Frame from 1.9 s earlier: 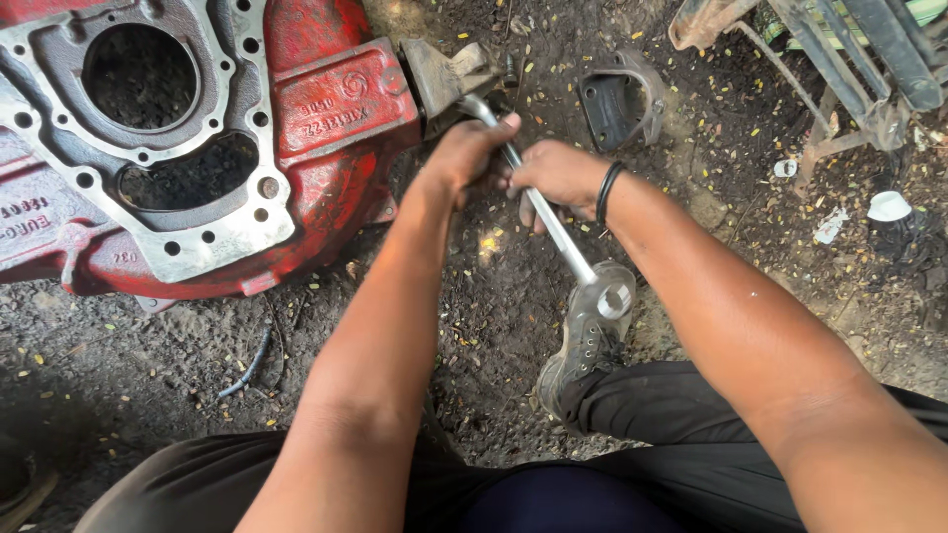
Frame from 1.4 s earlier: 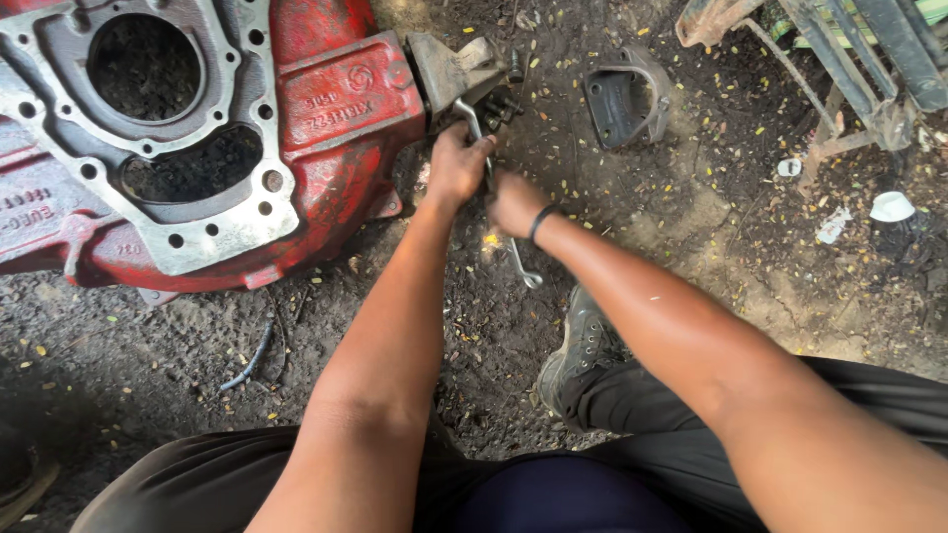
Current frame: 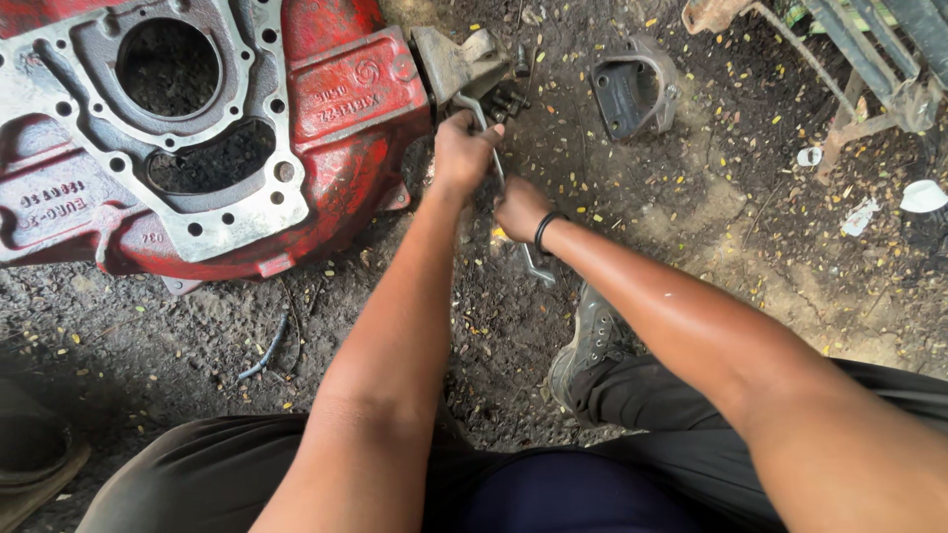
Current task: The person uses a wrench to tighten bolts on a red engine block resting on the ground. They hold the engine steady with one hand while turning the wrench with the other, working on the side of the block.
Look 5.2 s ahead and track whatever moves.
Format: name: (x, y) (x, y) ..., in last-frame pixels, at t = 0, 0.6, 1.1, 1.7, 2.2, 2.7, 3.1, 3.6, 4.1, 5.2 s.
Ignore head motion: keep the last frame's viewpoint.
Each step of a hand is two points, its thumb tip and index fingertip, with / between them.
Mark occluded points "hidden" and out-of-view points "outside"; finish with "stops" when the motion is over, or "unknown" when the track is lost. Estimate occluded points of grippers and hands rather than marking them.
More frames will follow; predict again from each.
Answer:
silver ring wrench: (502, 187) (527, 212) (527, 106) outside outside outside outside outside outside outside
left hand: (502, 132)/(491, 135) (520, 137)/(509, 147) outside/(485, 16) outside outside stops
right hand: (498, 203)/(507, 197) (519, 217)/(523, 225) (536, 121)/(512, 89) outside outside outside outside outside outside outside

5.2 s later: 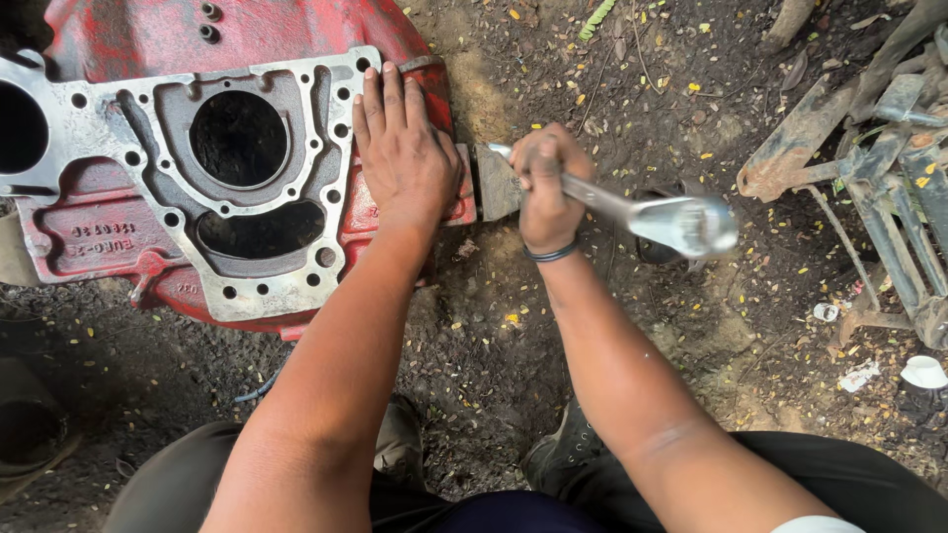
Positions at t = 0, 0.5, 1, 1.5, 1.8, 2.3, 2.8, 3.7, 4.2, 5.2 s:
silver ring wrench: (572, 187) (525, 42) (530, 49) (600, 104) (599, 96) (510, 56) (546, 55) (599, 126) (584, 103) (591, 66)
right hand: (553, 138)/(534, 168) outside/(506, 30) outside/(506, 23) (584, 73)/(560, 103) (570, 73)/(557, 102) outside/(495, 27) outside/(537, 22) (568, 103)/(567, 122) (551, 75)/(546, 102) (578, 31)/(563, 73)

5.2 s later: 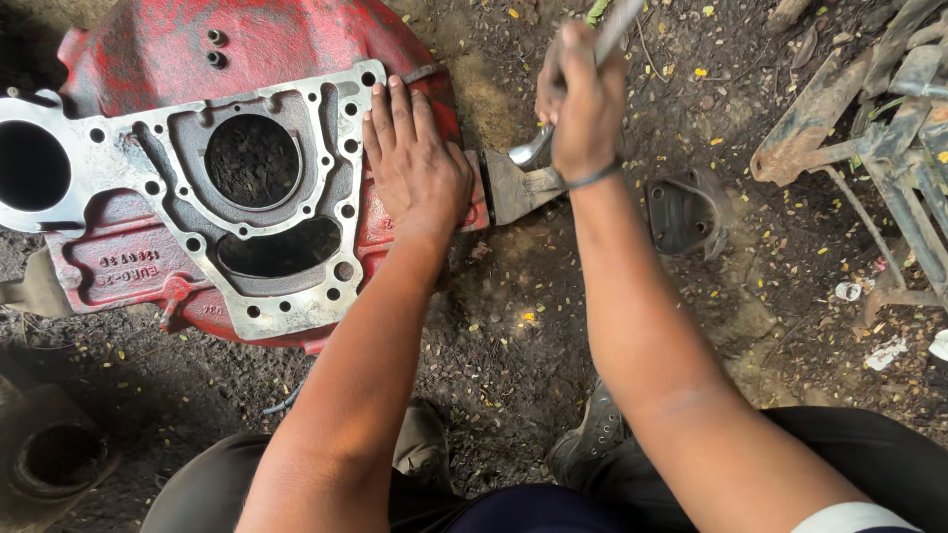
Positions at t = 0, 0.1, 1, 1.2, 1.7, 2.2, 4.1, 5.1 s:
silver ring wrench: (587, 71) (608, 101) (554, 69) (516, 58) (548, 59) (589, 154) (511, 40) (619, 99)
left hand: (443, 144)/(411, 87) (444, 146)/(410, 89) (442, 147)/(413, 86) (444, 145)/(411, 85) (442, 144)/(411, 87) (444, 145)/(410, 88) (447, 129)/(415, 68) (443, 138)/(414, 80)
right hand: (572, 37)/(559, 80) (575, 70)/(569, 106) (536, 18)/(535, 64) outside/(502, 16) outside/(531, 12) (557, 119)/(552, 146) outside (608, 59)/(579, 100)

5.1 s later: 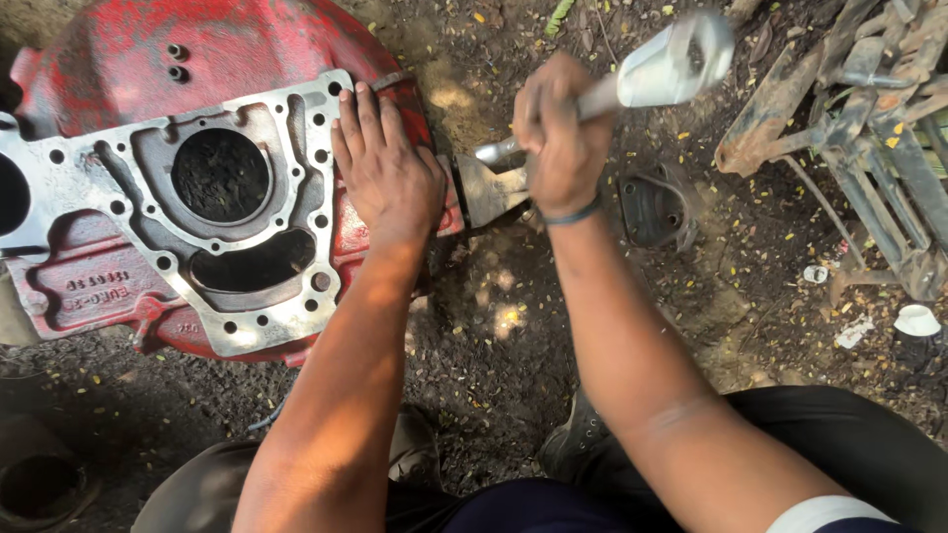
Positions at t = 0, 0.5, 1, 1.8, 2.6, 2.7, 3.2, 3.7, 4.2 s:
silver ring wrench: (578, 110) (550, 144) (489, 22) (527, 56) (551, 161) (564, 137) (549, 139) (477, 43) (487, 47)
right hand: (564, 73)/(541, 110) (567, 86)/(556, 99) outside outside/(515, 14) (525, 140)/(514, 152) (529, 104)/(522, 127) (571, 73)/(550, 99) outside outside

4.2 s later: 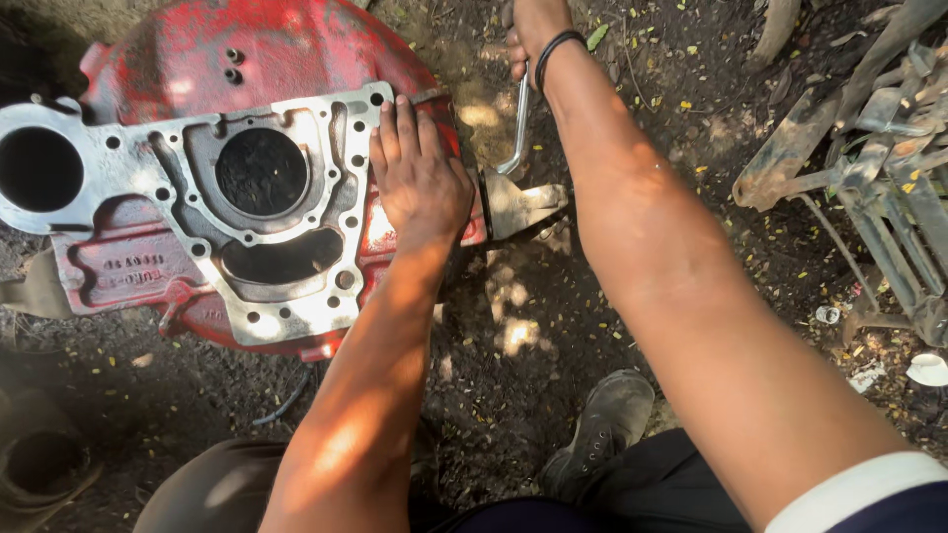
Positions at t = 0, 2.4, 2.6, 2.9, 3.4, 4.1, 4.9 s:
silver ring wrench: (526, 77) hidden hidden (566, 74) (602, 148) (574, 86) (583, 60)

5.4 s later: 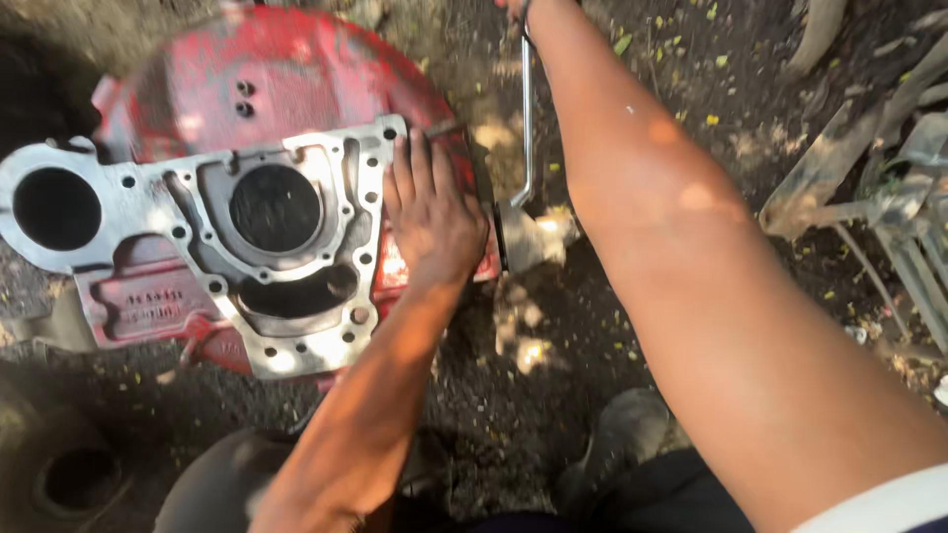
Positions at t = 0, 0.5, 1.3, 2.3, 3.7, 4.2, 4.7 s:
silver ring wrench: (527, 98) (574, 124) (596, 143) (532, 118) (607, 283) (614, 285) (623, 287)
right hand: outside/(518, 25) (572, 32)/(573, 67) (600, 100)/(579, 135) outside/(511, 17) (617, 268)/(593, 257) (613, 286)/(586, 266) (627, 275)/(587, 259)

